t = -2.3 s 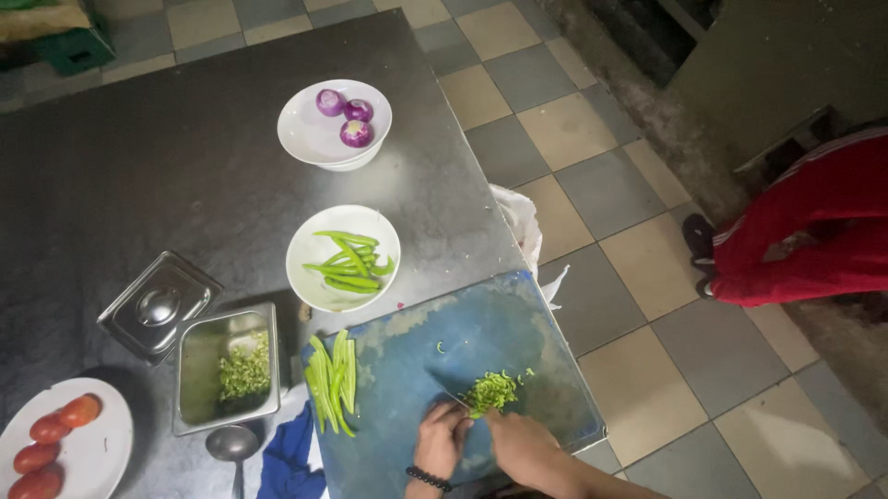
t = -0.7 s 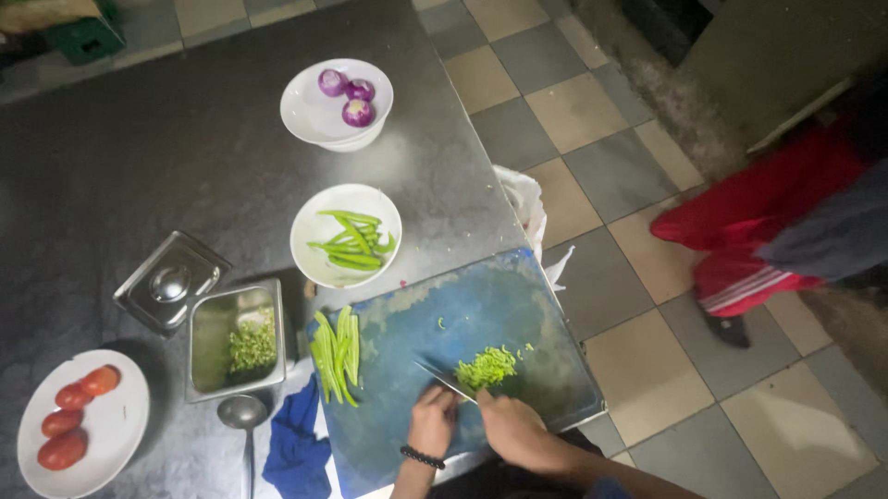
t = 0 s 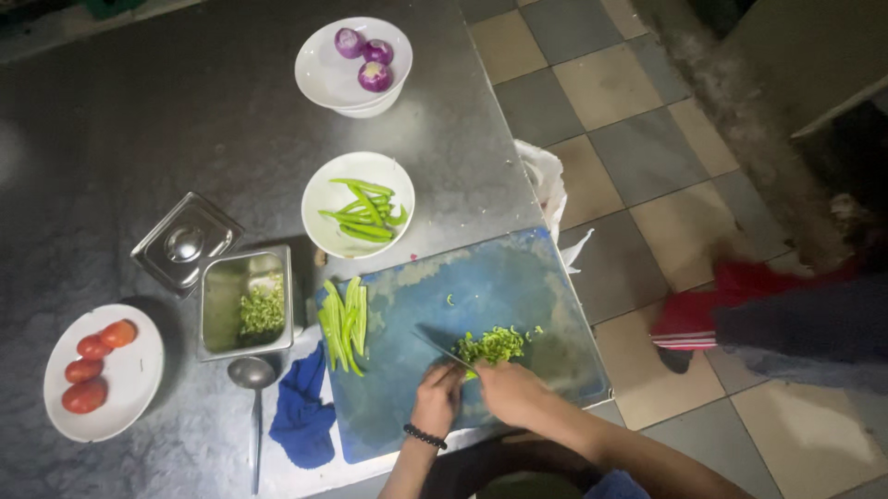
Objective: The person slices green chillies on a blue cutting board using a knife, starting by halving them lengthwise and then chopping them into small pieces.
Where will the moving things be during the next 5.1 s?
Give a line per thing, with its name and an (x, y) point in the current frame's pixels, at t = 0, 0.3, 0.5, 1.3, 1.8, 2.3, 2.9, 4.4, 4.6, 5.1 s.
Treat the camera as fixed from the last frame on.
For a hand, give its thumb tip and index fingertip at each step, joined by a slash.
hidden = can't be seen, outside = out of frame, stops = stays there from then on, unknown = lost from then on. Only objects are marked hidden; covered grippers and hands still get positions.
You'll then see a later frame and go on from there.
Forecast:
kitchen knife: (452, 356) (456, 352) (461, 351) (463, 363) (467, 353) (458, 367) (463, 372) (500, 341) stops
bunch of green chilli strips: (352, 319) (352, 319) (352, 319) (352, 319) (352, 319) (352, 319) (352, 319) (374, 300) (384, 309) (482, 344)
left hand: (455, 379)/(463, 369) (460, 383)/(465, 375) (466, 383)/(462, 373) (464, 381)/(467, 377) (470, 387)/(463, 375) (461, 390)/(465, 386) (454, 394)/(463, 387) (376, 298)/(372, 294) (385, 311)/(381, 304) (476, 360)/(477, 355)
right hand: (483, 381)/(483, 369) (488, 383)/(489, 372) (486, 377)/(488, 366) (495, 394)/(493, 383) (493, 387)/(495, 374) (488, 400)/(491, 386) (494, 407)/(496, 391) (521, 368)/(523, 358) stops

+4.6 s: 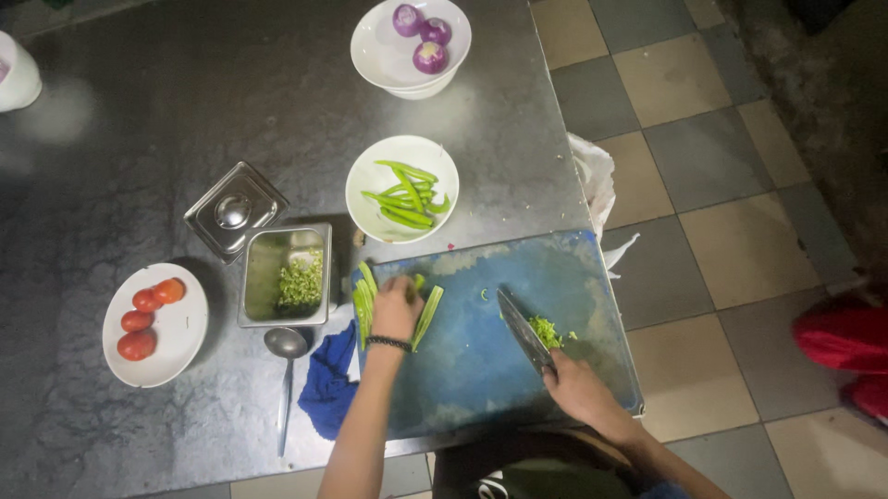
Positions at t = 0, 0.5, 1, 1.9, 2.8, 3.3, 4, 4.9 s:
kitchen knife: (527, 340) (526, 335) hidden hidden (516, 346) (505, 338) (514, 342) (500, 342)
bunch of green chilli strips: (415, 295) (510, 344) hidden hidden (514, 359) (515, 361) stops
left hand: (415, 297)/(412, 288) (501, 357)/(503, 352) (510, 327)/(517, 323) (547, 328)/(560, 320) (500, 364)/(506, 355) (503, 366)/(510, 355) (501, 384)/(509, 367) (502, 377)/(506, 368)
right hand: (546, 367)/(551, 356) (544, 370)/(548, 361) (550, 365)/(548, 333) (555, 364)/(556, 342) (538, 385)/(541, 370) (529, 376)/(532, 359) (535, 370)/(538, 360) (529, 384)/(532, 370)

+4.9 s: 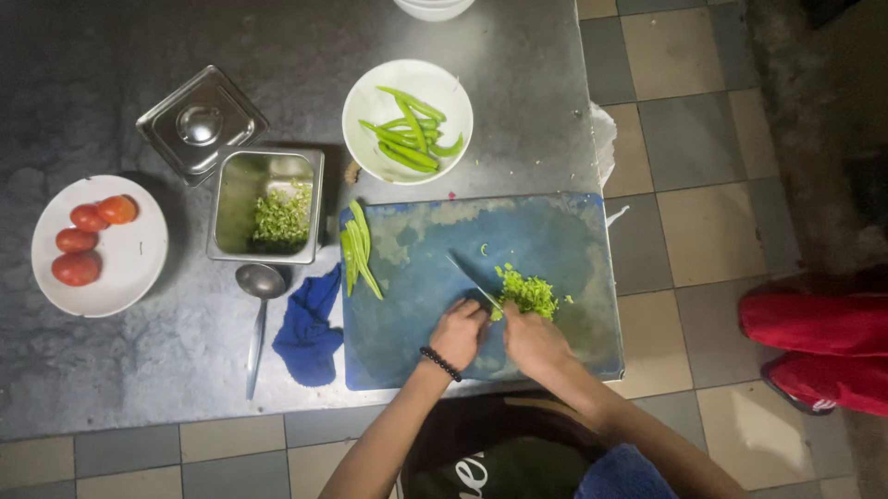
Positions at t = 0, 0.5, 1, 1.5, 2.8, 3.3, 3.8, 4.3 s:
kitchen knife: (484, 292) (484, 299) (506, 295) (491, 300) (489, 302) (481, 294) (491, 298) (482, 302)
right hand: (510, 334)/(513, 321) (513, 335)/(514, 318) (521, 320)/(529, 309) (516, 339)/(519, 323) (518, 342)/(520, 328) (507, 328)/(509, 317) (519, 336)/(522, 325) (508, 341)/(512, 322)

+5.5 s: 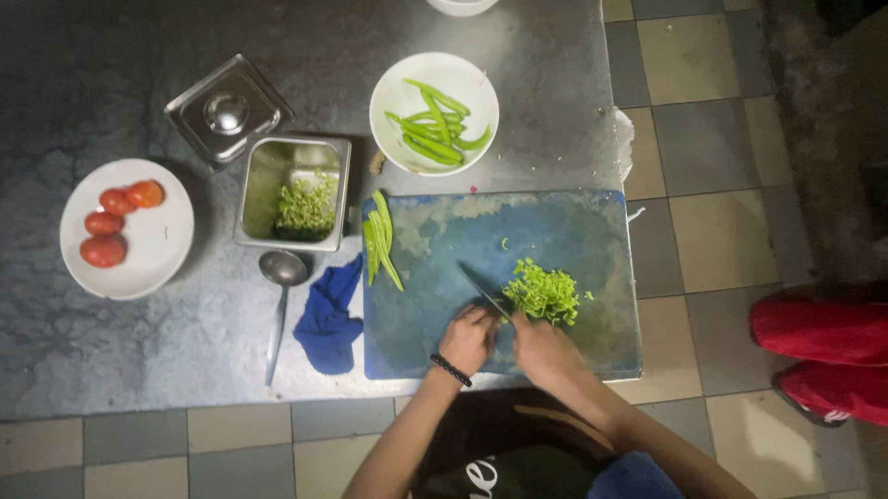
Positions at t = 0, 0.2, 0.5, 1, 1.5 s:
kitchen knife: (494, 301) (493, 297) (512, 292) (500, 315) (499, 298)
right hand: (519, 338)/(521, 326) (519, 334)/(522, 318) (533, 319)/(535, 311) (523, 348)/(524, 331) (522, 326)/(523, 315)

